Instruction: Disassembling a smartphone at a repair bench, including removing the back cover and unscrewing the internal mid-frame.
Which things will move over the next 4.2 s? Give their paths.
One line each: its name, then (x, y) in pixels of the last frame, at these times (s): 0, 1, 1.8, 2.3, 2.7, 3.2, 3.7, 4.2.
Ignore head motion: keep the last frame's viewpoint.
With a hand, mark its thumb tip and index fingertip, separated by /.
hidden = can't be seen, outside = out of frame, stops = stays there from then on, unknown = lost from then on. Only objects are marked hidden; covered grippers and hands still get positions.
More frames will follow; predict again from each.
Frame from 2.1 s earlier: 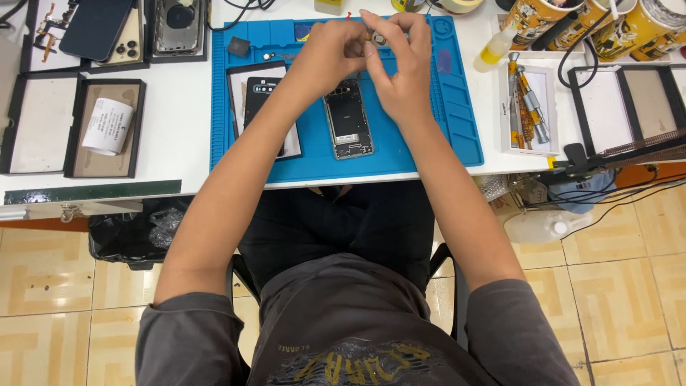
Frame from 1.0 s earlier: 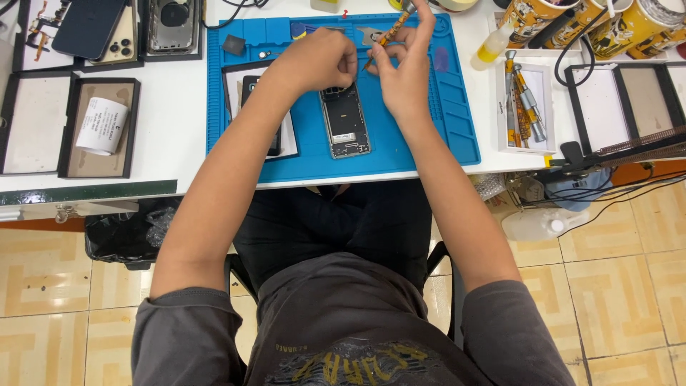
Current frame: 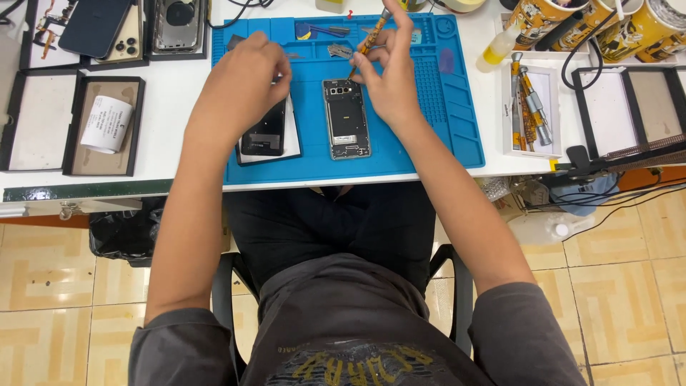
orange precision screwdriver: (369, 41) (341, 47) (351, 46) (346, 44) (345, 44) (348, 47) stops
left hand: (282, 77)/(281, 78) (323, 59)/(319, 2) (361, 69)/(368, 30) (361, 55)/(351, 49) (357, 50)/(351, 24) (363, 70)/(371, 41) (344, 67)/(357, 13) (318, 48)/(332, 38)
right hand: (357, 54)/(388, 4) (342, 61)/(334, 23) (361, 55)/(350, 15) (359, 55)/(348, 18) (353, 58)/(342, 22) (356, 49)/(347, 19) (361, 45)/(352, 14) (338, 62)/(345, 23)

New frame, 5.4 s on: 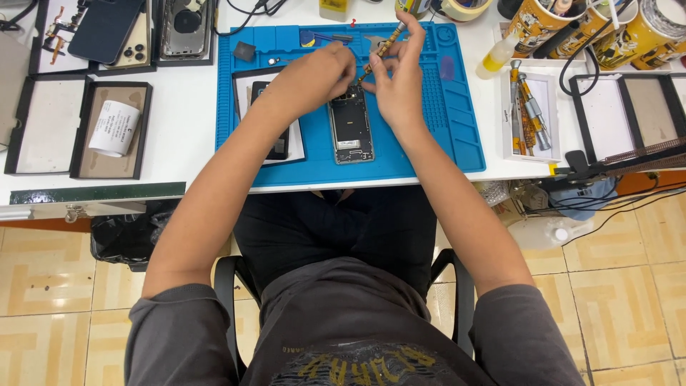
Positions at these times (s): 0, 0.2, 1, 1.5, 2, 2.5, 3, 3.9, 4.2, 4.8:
orange precision screwdriver: (384, 48) (370, 49) (350, 61) (337, 54) (342, 58) (340, 58) (346, 56) (349, 53) (354, 49) (382, 43)
left hand: (349, 78)/(346, 77) (307, 68)/(304, 66) (292, 85)/(292, 81) (348, 59)/(343, 56) (350, 73)/(352, 67) (347, 67)/(344, 61) (348, 70)/(352, 64) (319, 79)/(329, 64) (331, 86)/(336, 80) (336, 91)/(337, 91)
right hand: (372, 55)/(398, 16) (359, 56)/(383, 19) (336, 75)/(346, 39) (348, 65)/(334, 31) (350, 64)/(337, 31) (346, 66)/(335, 34) (348, 60)/(341, 29) (342, 71)/(347, 25) (346, 65)/(356, 18) (372, 49)/(398, 8)

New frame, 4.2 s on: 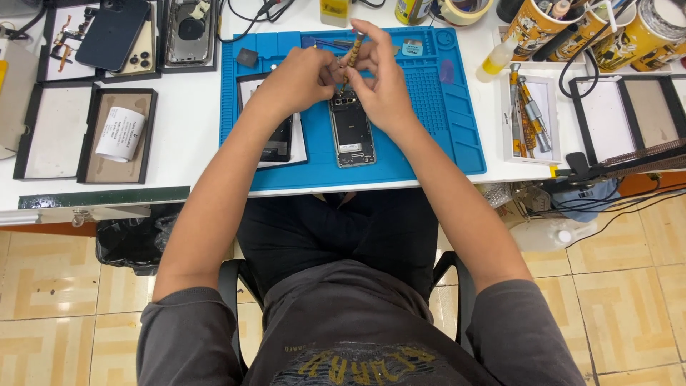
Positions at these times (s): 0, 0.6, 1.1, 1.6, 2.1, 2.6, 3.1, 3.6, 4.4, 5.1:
orange precision screwdriver: (354, 54) (381, 47) (373, 53) (375, 53) (369, 54) (361, 35) (356, 38) (338, 54) stops
left hand: (332, 90)/(337, 84) (336, 95)/(338, 95) (326, 92)/(339, 90) (327, 91)/(336, 90) (314, 83)/(314, 86) (287, 100)/(288, 99) (270, 116)/(275, 114) (276, 127)/(276, 108) (282, 115)/(281, 100) (362, 177)/(359, 152)
right hand: (346, 69)/(356, 23) (371, 53)/(396, 13) (362, 59)/(382, 19) (362, 60)/(383, 19) (359, 58)/(377, 17) (354, 47)/outside (347, 51)/(367, 2) (332, 69)/(336, 26) (329, 71)/(332, 34) (332, 70)/(339, 32)

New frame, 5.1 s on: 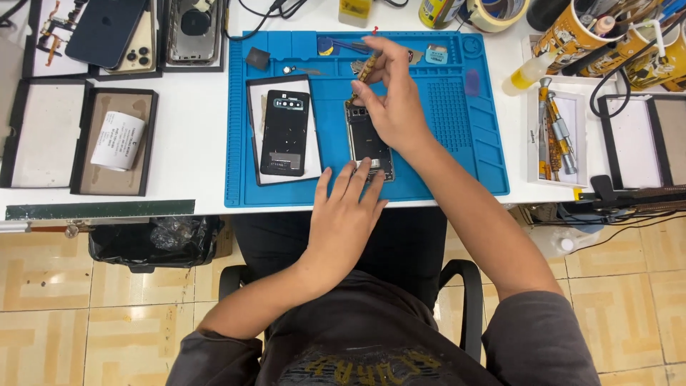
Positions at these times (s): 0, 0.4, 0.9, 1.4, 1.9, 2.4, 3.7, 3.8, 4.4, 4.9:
orange precision screwdriver: (367, 69) (366, 71) (358, 78) (353, 85) (354, 79) (361, 76) stops
black phone back cover: (285, 133) (285, 133) (285, 133) (285, 133) (285, 133) (285, 133) (285, 133) (285, 133) (300, 145) (303, 143)
shallow black box tray with white lining: (284, 131) (284, 131) (284, 131) (284, 131) (284, 131) (284, 131) (284, 131) (284, 133) (300, 142) (303, 139)
left hand: (382, 199)/(381, 173) (385, 203)/(381, 173) (386, 205)/(380, 173) (383, 206)/(380, 174) (378, 195)/(376, 155) (364, 94)/(369, 75) (287, 56)/(285, 50) (296, 74)/(287, 76) (317, 92)/(310, 90) (272, 54)/(269, 56)
right hand: (355, 82)/(367, 43) (353, 83)/(370, 45) (348, 92)/(357, 56) (341, 100)/(347, 65) (342, 87)/(342, 60) (382, 79)/(355, 56) (347, 84)/(349, 52) (352, 83)/(350, 49) stops

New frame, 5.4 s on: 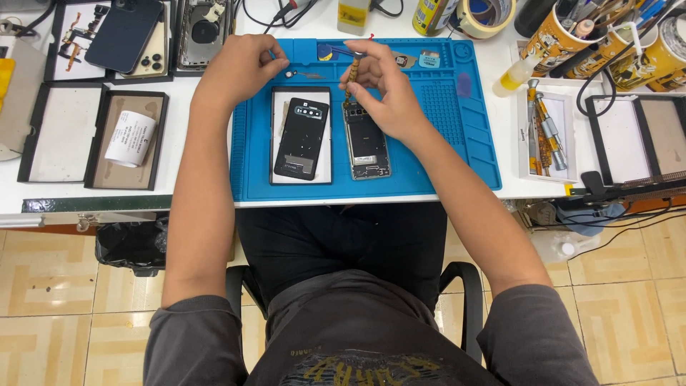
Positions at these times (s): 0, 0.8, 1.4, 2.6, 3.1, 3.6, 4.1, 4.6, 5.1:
orange precision screwdriver: (353, 73) (382, 54) (387, 56) (414, 50) (424, 117) (421, 115) (407, 122) (395, 123) (408, 119)
left hand: (284, 63)/(280, 61) (341, 111)/(342, 102) (343, 106)/(340, 109) (346, 156)/(348, 137) (411, 210)/(402, 179) (404, 208)/(402, 178) (403, 209)/(401, 182) (399, 210)/(402, 181) (359, 149)/(356, 145)
right hand: (349, 85)/(348, 47) (369, 64)/(395, 22) (373, 63)/(399, 26) (415, 41)/(457, 10) (407, 118)/(442, 87) (405, 117)/(437, 88) (388, 130)/(412, 102) (374, 134)/(390, 103) (405, 123)/(412, 92)

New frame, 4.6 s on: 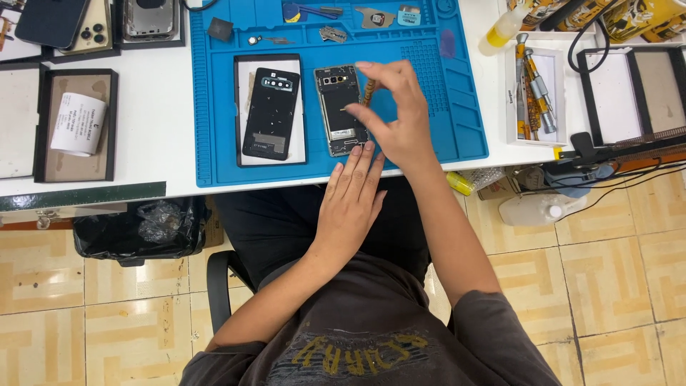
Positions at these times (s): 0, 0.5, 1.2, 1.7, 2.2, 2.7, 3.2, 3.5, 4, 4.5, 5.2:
orange precision screwdriver: (369, 91) (382, 86) (378, 84) (377, 82) (380, 87) (383, 85) (384, 96) (388, 89) (393, 83) (419, 72) (396, 82)
left hand: (381, 186)/(382, 155) (330, 123)/(327, 119) (259, 24)/(236, 52) (252, 27)/outside (381, 98)/(392, 90) (356, 136)/(357, 90) (351, 129)/(348, 115) (348, 115)/(348, 109) (347, 122)/(347, 114) (357, 113)/(360, 113) (326, 89)/(322, 88)
right hand: (347, 105)/(361, 67) (380, 90)/(385, 53) (370, 88)/(381, 52) (363, 99)/(379, 55) (407, 97)/(383, 65) (368, 97)/(383, 58) (376, 107)/(379, 75) (370, 111)/(388, 63) (385, 91)/(404, 45) (409, 75)/(447, 32) (385, 86)/(413, 42)

